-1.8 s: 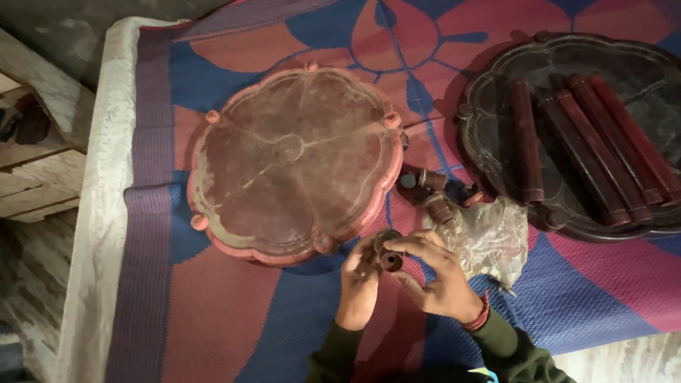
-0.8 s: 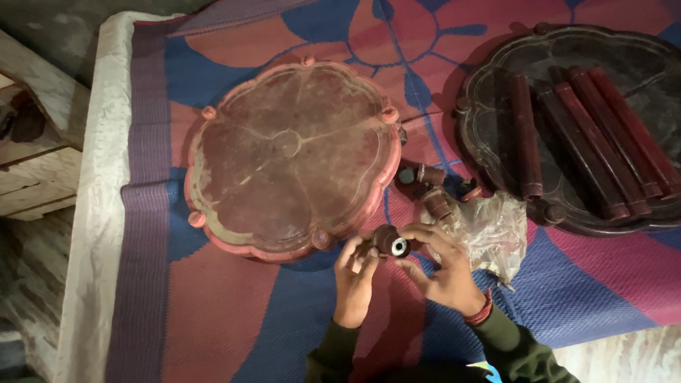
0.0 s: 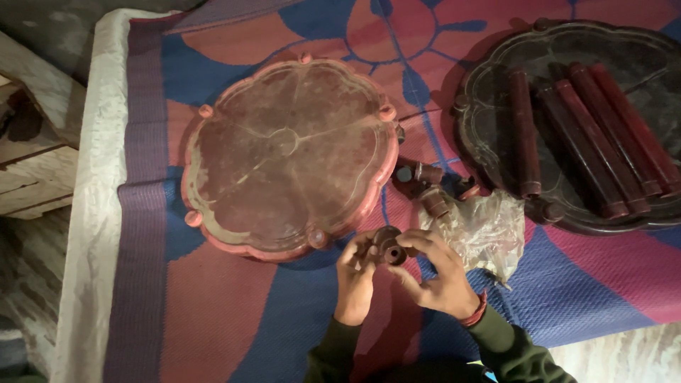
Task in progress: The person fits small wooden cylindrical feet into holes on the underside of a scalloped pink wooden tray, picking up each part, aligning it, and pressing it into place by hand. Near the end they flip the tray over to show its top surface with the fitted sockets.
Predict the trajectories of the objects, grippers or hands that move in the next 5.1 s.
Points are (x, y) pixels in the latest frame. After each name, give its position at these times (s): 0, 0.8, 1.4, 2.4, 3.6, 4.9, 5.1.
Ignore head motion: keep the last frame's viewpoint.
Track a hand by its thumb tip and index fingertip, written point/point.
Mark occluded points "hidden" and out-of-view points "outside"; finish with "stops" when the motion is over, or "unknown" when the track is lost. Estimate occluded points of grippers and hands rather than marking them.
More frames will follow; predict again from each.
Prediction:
left hand: (376, 248)/(378, 234) (377, 250)/(390, 246) (384, 245)/(394, 239) (374, 239)/(386, 243) (392, 248)/(392, 243) (392, 248)/(399, 254) (388, 245)/(396, 250)
right hand: (394, 271)/(402, 240) (388, 286)/(394, 244) (410, 263)/(421, 231) (412, 272)/(411, 238) (418, 280)/(421, 279) (459, 247)/(447, 234) (424, 280)/(443, 238)

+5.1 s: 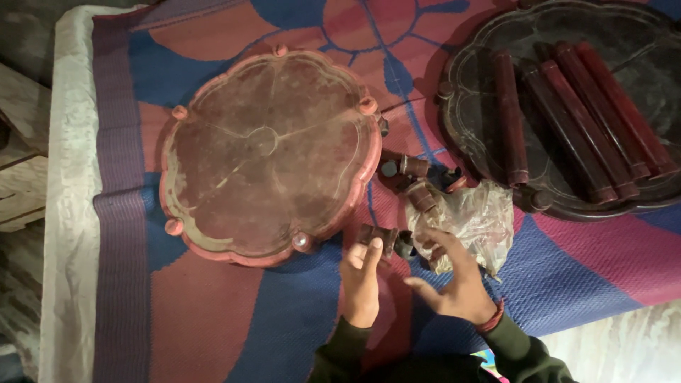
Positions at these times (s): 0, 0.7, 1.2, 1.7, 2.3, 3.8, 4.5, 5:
brown cylindrical foot with caster: (385, 242) (389, 243) (404, 238) (402, 248) (417, 236) (425, 239) (408, 252) (404, 260)
left hand: (376, 241)/(385, 245) (381, 247)/(386, 253) (405, 265)/(387, 237) (397, 262)/(385, 236) (392, 264)/(367, 224) (384, 275)/(369, 221) (375, 250)/(369, 234) (348, 257)/(369, 230)
right hand: (414, 276)/(431, 231) (420, 262)/(429, 226) (408, 260)/(411, 225) (409, 258)/(407, 223) (410, 253)/(415, 219) (420, 253)/(421, 230) (404, 272)/(408, 247) (401, 278)/(409, 240)

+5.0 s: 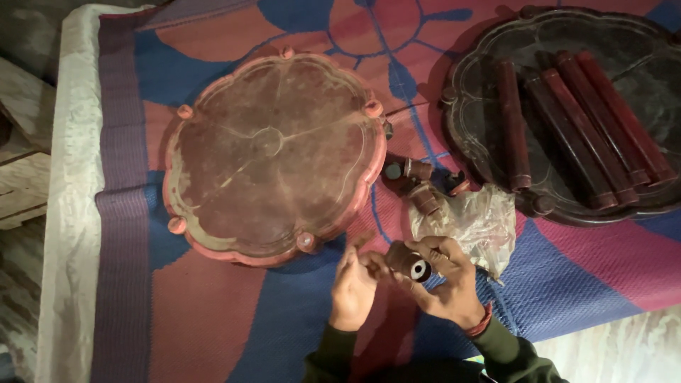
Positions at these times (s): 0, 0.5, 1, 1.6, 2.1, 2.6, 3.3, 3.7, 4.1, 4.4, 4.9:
brown cylindrical foot with caster: (408, 262) (402, 267) (422, 241) (401, 241) (418, 229) (462, 215) stops
left hand: (351, 259)/(372, 233) (372, 270)/(382, 234) (382, 269)/(378, 234) (382, 251)/(376, 231) (365, 243)/(378, 235) (355, 248)/(371, 234) (366, 269)/(373, 233) (353, 263)/(362, 233) (338, 259)/(343, 244) (306, 268)/(308, 263) (335, 277)/(331, 264)
right hand: (404, 280)/(412, 242) (405, 283)/(402, 275) (427, 248)/(421, 230) (427, 230)/(416, 240) (436, 236)/(437, 215) (464, 229)/(476, 213) (431, 254)/(428, 253) (660, 229)/(631, 242) (602, 202)/(594, 197) (461, 205)/(451, 201) (369, 263)/(365, 248)

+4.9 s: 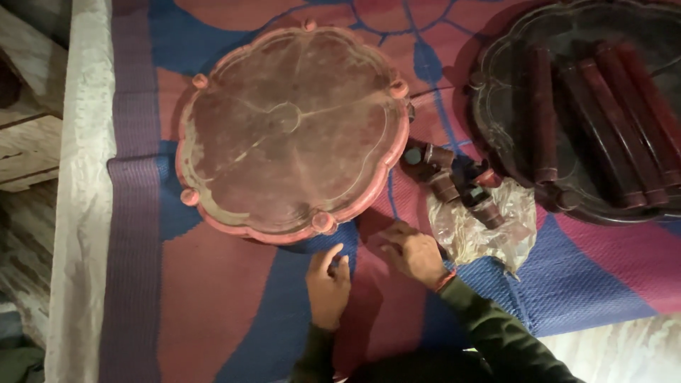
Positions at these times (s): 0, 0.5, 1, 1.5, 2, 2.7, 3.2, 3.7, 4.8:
pink scalloped tray: (292, 133) (292, 133) (292, 133) (292, 133) (292, 133) (293, 133) (290, 133) (279, 119) (271, 135)
left hand: (344, 259)/(340, 246) (348, 254)/(350, 251) (356, 269)/(357, 268) (376, 265)/(374, 264) (499, 292)/(505, 241) (288, 230)/(306, 219) (287, 216)/(286, 203) (216, 201)/(221, 190) (323, 212)/(343, 196)
right hand: (380, 247)/(376, 232) (389, 253)/(382, 245) (382, 276)/(373, 267) outside (668, 213)/(627, 219) (404, 148)/(409, 142) (373, 131)/(365, 130) (347, 180)/(333, 173) (397, 230)/(407, 199)

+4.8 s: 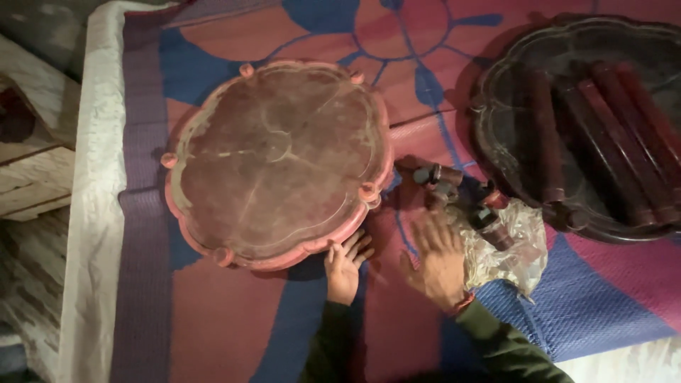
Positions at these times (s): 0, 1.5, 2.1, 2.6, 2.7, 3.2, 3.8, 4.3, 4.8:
brown cylindrical foot with caster: hidden (376, 212) (380, 203) (385, 203) (387, 214) (427, 231) (392, 226) (384, 235) (379, 234)
left hand: (331, 237)/(350, 219) (323, 222)/(329, 227) (325, 218)/(330, 227) (321, 225)/(327, 224) (314, 221)/(319, 221) (337, 242)/(345, 232) (366, 242)/(371, 219) (380, 250)/(366, 223) (373, 249)/(362, 221)
right hand: (406, 252)/(414, 221) (350, 228)/(345, 195) (351, 194)/(359, 184) (374, 192)/(375, 174) (368, 204)/(382, 192) (413, 223)/(421, 214) (400, 227)/(396, 208) (406, 247)/(395, 206) (424, 235)/(413, 198)

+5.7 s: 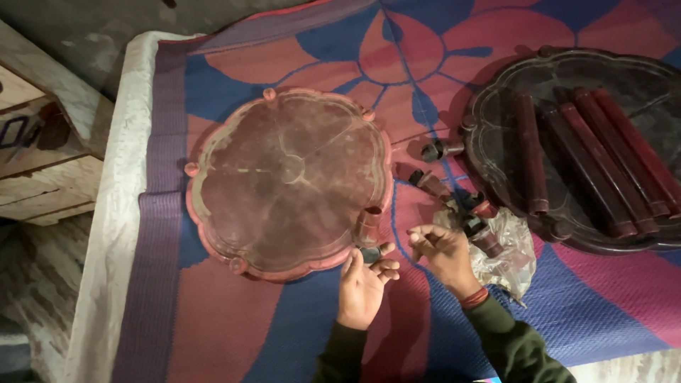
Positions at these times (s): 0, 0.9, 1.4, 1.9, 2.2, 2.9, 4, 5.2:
brown cylindrical foot with caster: (368, 233) (367, 225) (381, 235) (400, 237) (399, 230) (400, 235) (394, 243) (398, 246)
left hand: (353, 253)/(370, 247) (352, 246)/(365, 232) (367, 251)/(366, 237) (389, 262)/(368, 227) (377, 261)/(356, 225) (391, 249)/(379, 222) (385, 259)/(375, 233) (405, 272)/(387, 237)
right hand: (412, 237)/(408, 234) outside/(670, 248) (413, 244)/(408, 221) (421, 227)/(412, 214) (421, 224)/(413, 212) (421, 236)/(421, 213) (405, 257)/(407, 217) (396, 260)/(405, 228)

